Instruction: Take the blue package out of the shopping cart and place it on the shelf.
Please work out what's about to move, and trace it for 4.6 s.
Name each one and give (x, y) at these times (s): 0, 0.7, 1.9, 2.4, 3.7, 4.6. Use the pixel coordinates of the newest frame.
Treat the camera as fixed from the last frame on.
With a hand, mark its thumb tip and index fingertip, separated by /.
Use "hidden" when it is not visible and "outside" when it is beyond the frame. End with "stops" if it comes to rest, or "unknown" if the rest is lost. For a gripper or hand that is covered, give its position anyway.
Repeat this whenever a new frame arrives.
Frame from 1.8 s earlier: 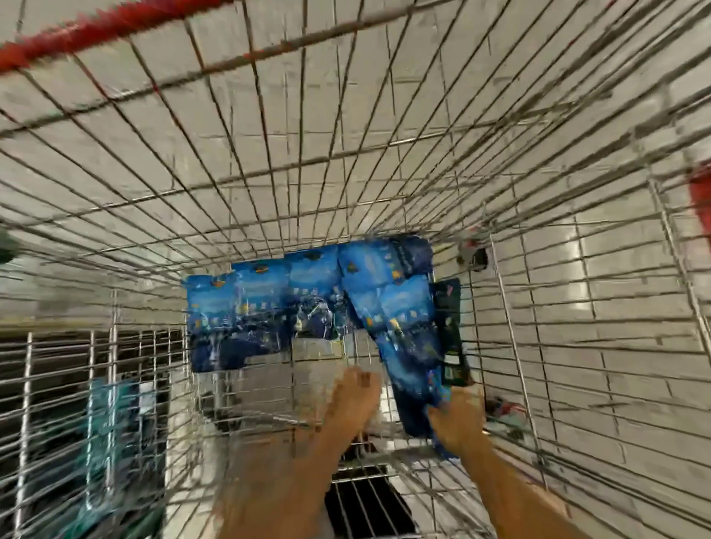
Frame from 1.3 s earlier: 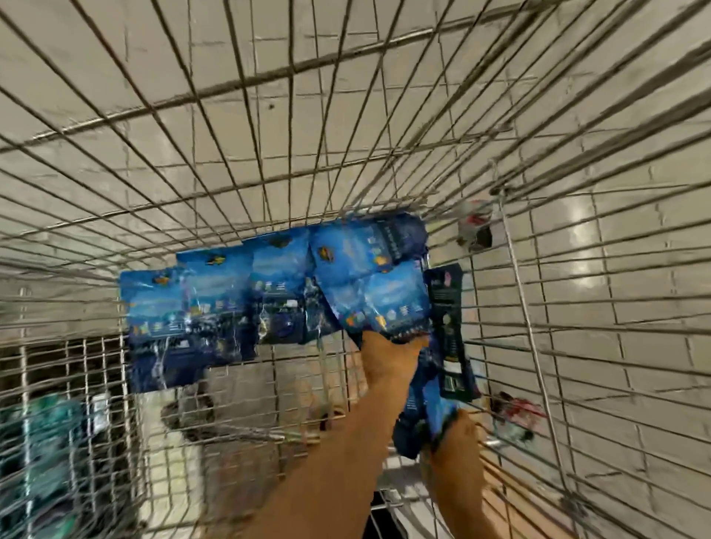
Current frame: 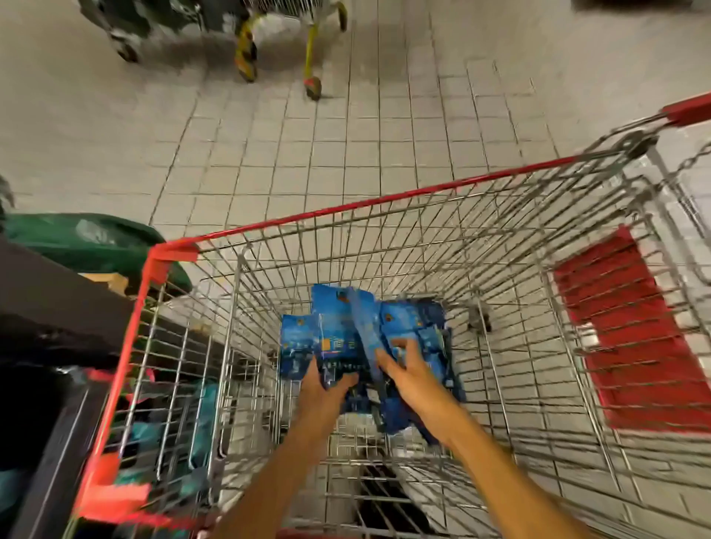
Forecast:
blue salt pouch: (337, 336) outside hidden hidden hidden hidden
blue salt pouch: (374, 347) (39, 535) hidden hidden hidden hidden
left hand: (353, 378)/(338, 356) outside unknown
right hand: (376, 350)/(382, 348) outside/(86, 431) unknown

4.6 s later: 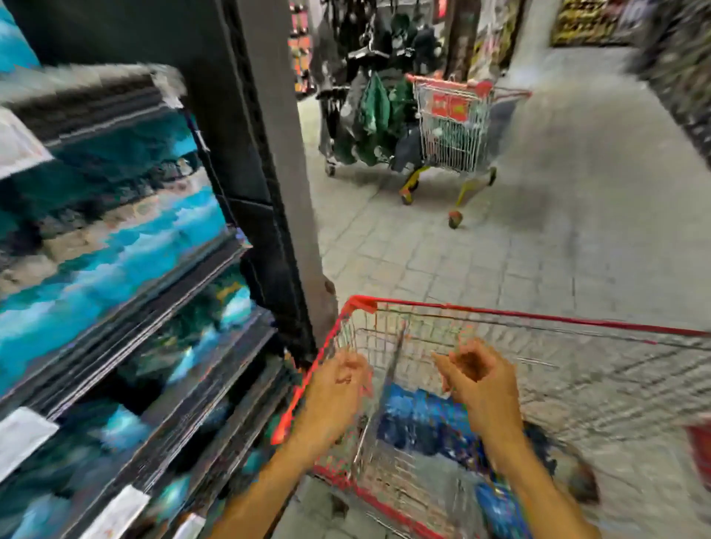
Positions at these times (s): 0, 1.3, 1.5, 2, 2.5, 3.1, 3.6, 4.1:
blue salt pouch: hidden (507, 515) (512, 515) (488, 499) (465, 421) (355, 386) outside hidden
blue salt pouch with dark back: hidden (551, 505) (552, 506) (550, 507) (534, 438) (427, 393) (123, 391) hidden
left hand: (361, 372)/(366, 380) outside/(494, 537) outside/(502, 528) (495, 512)/(482, 502) (470, 431)/(463, 426) (375, 404)/(354, 370) outside unknown
right hand: (432, 357)/(450, 368) (536, 528)/(559, 536) (535, 525)/(556, 531) (531, 520)/(541, 527) (519, 461)/(522, 461) (430, 404)/(404, 418) (170, 394)/(161, 357) unknown

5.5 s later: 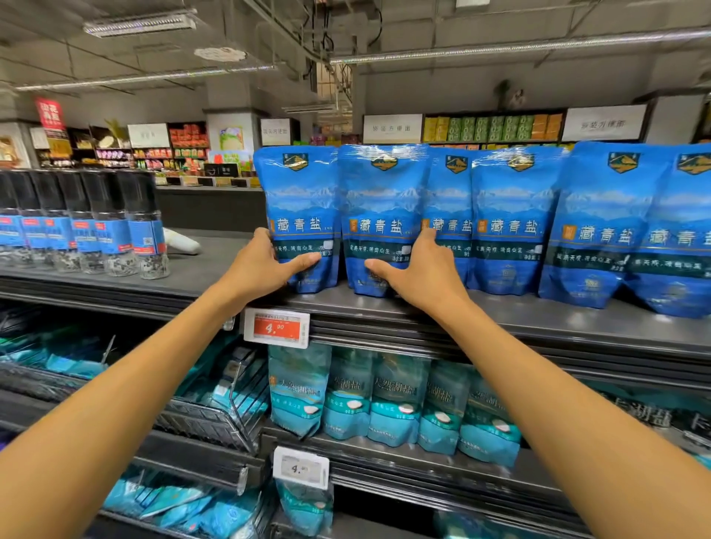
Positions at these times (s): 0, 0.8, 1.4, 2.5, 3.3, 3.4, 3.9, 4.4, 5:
blue salt pouch: (300, 217) (324, 218) stops
left hand: (316, 254)/(285, 242) (368, 270)/(366, 273) outside outside outside outside outside unknown
right hand: (366, 258)/(417, 236) (524, 305)/(533, 317) outside unknown

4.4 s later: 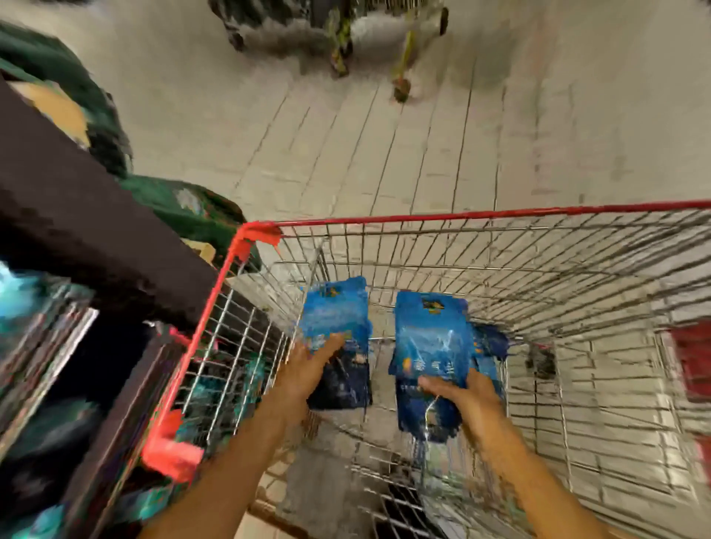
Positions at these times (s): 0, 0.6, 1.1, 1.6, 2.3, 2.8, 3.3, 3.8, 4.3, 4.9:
blue salt pouch: (337, 342) outside hidden hidden hidden hidden hidden hidden hidden hidden
blue salt pouch: (431, 361) outside hidden hidden hidden hidden hidden hidden hidden hidden
left hand: (341, 338)/(335, 334) outside unknown
right hand: (418, 389)/(429, 360) outside unknown

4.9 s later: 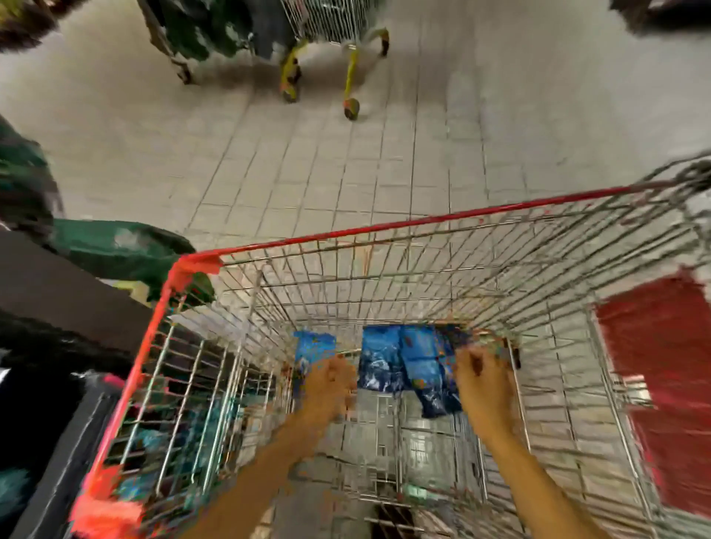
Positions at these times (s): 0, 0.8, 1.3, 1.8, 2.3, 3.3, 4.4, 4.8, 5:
blue salt pouch: (382, 358) (382, 355) (377, 360) (371, 381) (358, 396) hidden hidden hidden hidden
blue salt pouch: (431, 383) (427, 382) (420, 391) (412, 420) (413, 405) hidden hidden hidden hidden
left hand: (338, 365)/(346, 381) (382, 365)/(372, 370) (386, 371)/(361, 368) (383, 399)/(368, 394) (364, 416)/(350, 402) unknown
right hand: (462, 355)/(456, 364) (420, 399)/(447, 400) (403, 409)/(426, 404) (401, 440)/(409, 427) (408, 430)/(416, 417) unknown

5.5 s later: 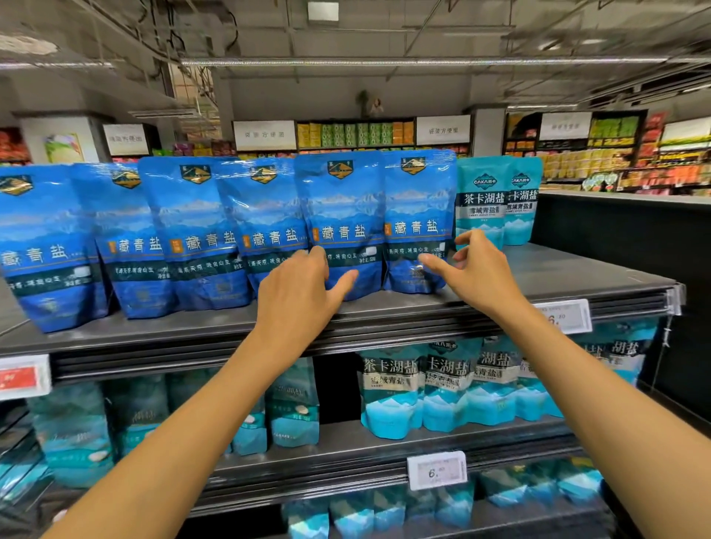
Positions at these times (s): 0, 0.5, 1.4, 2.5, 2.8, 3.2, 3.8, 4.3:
left hand: (355, 268)/(320, 278) (475, 389)/(469, 406) outside outside outside outside outside outside
right hand: (421, 256)/(453, 248) (600, 392)/(598, 396) outside outside outside outside outside outside

